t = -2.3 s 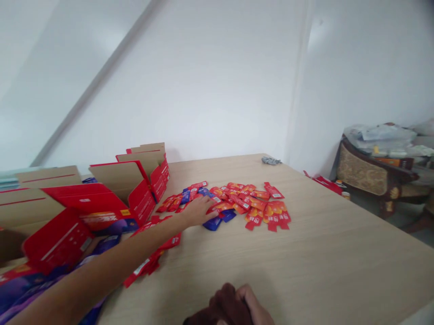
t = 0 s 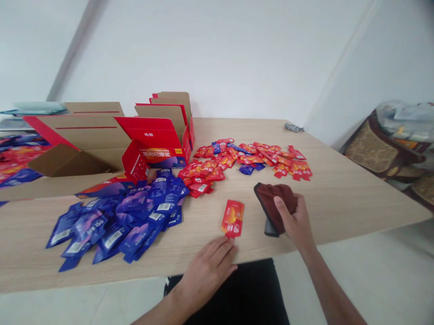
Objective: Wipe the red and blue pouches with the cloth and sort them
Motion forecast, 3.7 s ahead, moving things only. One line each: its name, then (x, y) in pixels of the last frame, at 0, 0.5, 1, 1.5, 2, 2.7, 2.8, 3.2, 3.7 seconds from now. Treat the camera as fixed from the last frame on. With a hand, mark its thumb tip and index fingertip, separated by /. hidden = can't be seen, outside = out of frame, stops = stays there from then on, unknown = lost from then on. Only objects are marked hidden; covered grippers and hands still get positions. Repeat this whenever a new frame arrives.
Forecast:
brown cloth: (275, 204) (236, 202) (230, 222) (265, 196) (279, 210) (281, 211) (281, 212) (278, 211) (216, 230)
red pouch: (233, 218) (232, 225) (229, 239) (232, 222) (232, 232) (227, 221) (228, 224) (229, 225) (231, 214)
left hand: (236, 267)/(238, 250) (233, 266)/(238, 256) (232, 265)/(237, 256) (232, 268)/(238, 256) (229, 267)/(238, 257) (213, 222)/(217, 223) (215, 229)/(218, 228) (221, 259)/(221, 237) (218, 271)/(227, 260)
right hand: (274, 200)/(282, 198) (238, 204)/(240, 196) (232, 228)/(233, 219) (264, 194)/(276, 189) (278, 204)/(288, 203) (279, 206)/(290, 205) (279, 206)/(289, 205) (277, 205)/(287, 205) (222, 231)/(227, 224)

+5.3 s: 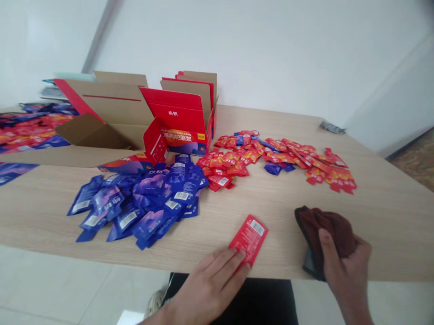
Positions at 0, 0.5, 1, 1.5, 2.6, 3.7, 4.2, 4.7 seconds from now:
brown cloth: (323, 237) (319, 237) (318, 235) (314, 234) (315, 237) (304, 240) (311, 236) (313, 241)
red pouch: (249, 240) (240, 214) (221, 166) (222, 161) (218, 162) hidden hidden hidden
left hand: (235, 283)/(250, 268) (214, 208)/(210, 210) (218, 172)/(214, 173) (225, 169)/(222, 169) (218, 162)/(219, 164) (316, 184)/(308, 183) (291, 159)/(288, 154) (306, 153)/(298, 156)
right hand: (320, 233)/(336, 230) (319, 231)/(326, 224) (319, 230)/(322, 228) (318, 230)/(321, 229) (321, 232)/(327, 234) (315, 238)/(315, 234) (320, 239)/(317, 235) (324, 240)/(323, 236)

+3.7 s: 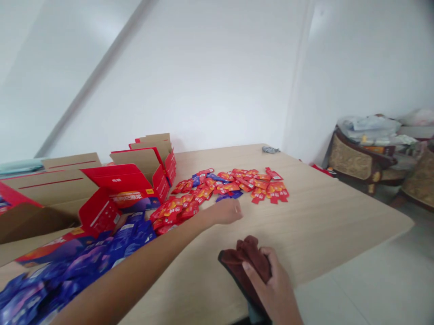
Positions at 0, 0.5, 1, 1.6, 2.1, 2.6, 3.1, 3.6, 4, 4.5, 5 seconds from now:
brown cloth: (244, 268) (246, 262) (248, 266) (254, 279) (252, 277) (254, 271) (258, 257) (210, 267) (205, 236) (205, 253) (203, 285)
red pouch: hidden hidden (230, 184) (200, 267) (208, 267) (207, 266) (206, 264) (200, 272) (203, 271) (204, 283) (205, 253)
left hand: (245, 208)/(240, 209) (237, 188)/(234, 184) (235, 183)/(232, 187) (202, 252)/(197, 230) (202, 257)/(205, 243) unknown
right hand: (248, 262)/(255, 257) (249, 262)/(255, 258) (254, 261)/(259, 257) (255, 275)/(258, 267) (254, 273)/(255, 265) (255, 264)/(257, 258) (260, 246)/(263, 239) (215, 274)/(218, 260) (207, 238)/(208, 228) (209, 259)/(208, 247) (208, 295)/(210, 282)

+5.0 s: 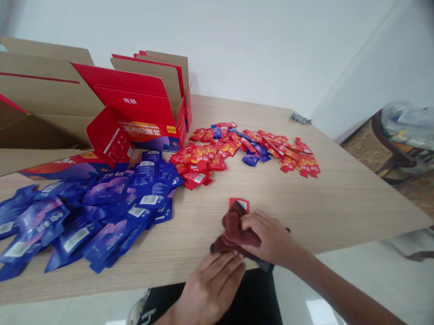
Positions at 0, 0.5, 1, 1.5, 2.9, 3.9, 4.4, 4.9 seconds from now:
brown cloth: (236, 234) (262, 186) (277, 202) (279, 201) (283, 201) (219, 246) (265, 195) (271, 207)
red pouch: (239, 207) (240, 223) (240, 221) (242, 242) (232, 233) (239, 221) (232, 235) (232, 235)
left hand: (237, 277)/(246, 267) (236, 279)/(246, 266) (237, 266)/(250, 247) (226, 276)/(241, 267) (218, 293)/(230, 274) (213, 294)/(228, 281) (211, 295)/(228, 278) (211, 281)/(230, 265)
right hand: (242, 242)/(244, 233) (263, 185)/(274, 179) (279, 200)/(291, 196) (282, 199)/(292, 196) (285, 200)/(296, 198) (225, 257)/(227, 250) (264, 197)/(275, 190) (274, 203)/(285, 201)

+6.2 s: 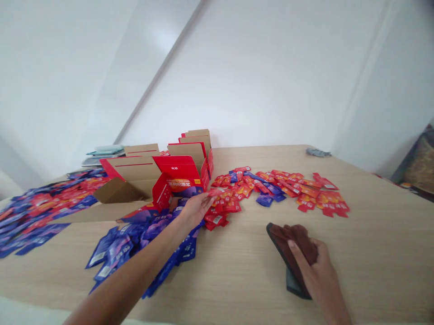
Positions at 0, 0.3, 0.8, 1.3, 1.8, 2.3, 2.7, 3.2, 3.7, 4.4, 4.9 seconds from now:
brown cloth: (292, 250) (292, 251) (292, 252) (292, 252) (291, 251) (281, 260) (279, 261) (282, 262) (309, 279) (296, 256) (250, 262)
red pouch: (216, 193) (214, 195) (211, 200) (213, 200) (212, 201) hidden hidden hidden hidden hidden hidden
blue pouch: (264, 200) (264, 200) (264, 200) (264, 200) (264, 200) (264, 200) (264, 200) (274, 198) (249, 256) (256, 270) (257, 288)
left hand: (207, 187)/(210, 188) (207, 189)/(209, 189) (209, 203)/(210, 205) (211, 208)/(210, 209) (215, 213)/(209, 209) (274, 211)/(268, 212) (270, 202)/(266, 194) (276, 203)/(271, 197) (248, 254)/(245, 236) outside/(265, 299) outside/(266, 315)
right hand: (293, 241)/(305, 243) (292, 242)/(303, 244) (292, 243)/(303, 243) (291, 243)/(302, 243) (292, 242)/(303, 243) (284, 251)/(288, 248) (281, 255)/(285, 249) (285, 255)/(287, 252) (314, 271)/(298, 256) (295, 245)/(301, 242) (254, 272)/(252, 257)

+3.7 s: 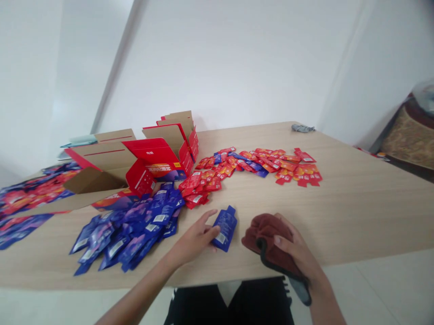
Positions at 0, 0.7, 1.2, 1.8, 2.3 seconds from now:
brown cloth: (269, 242) (265, 224) (225, 234) (226, 245) (231, 220)
blue pouch: (224, 228) (233, 239) (234, 254) (235, 220) (236, 249)
left hand: (220, 228)/(220, 212) (233, 289)/(234, 262) (226, 286)/(234, 274) (223, 283)/(232, 277) (225, 283)/(232, 273)
right hand: (272, 235)/(264, 224) (262, 215)/(271, 212) (227, 242)/(227, 230) (228, 255)/(230, 246) (230, 228)/(236, 217)

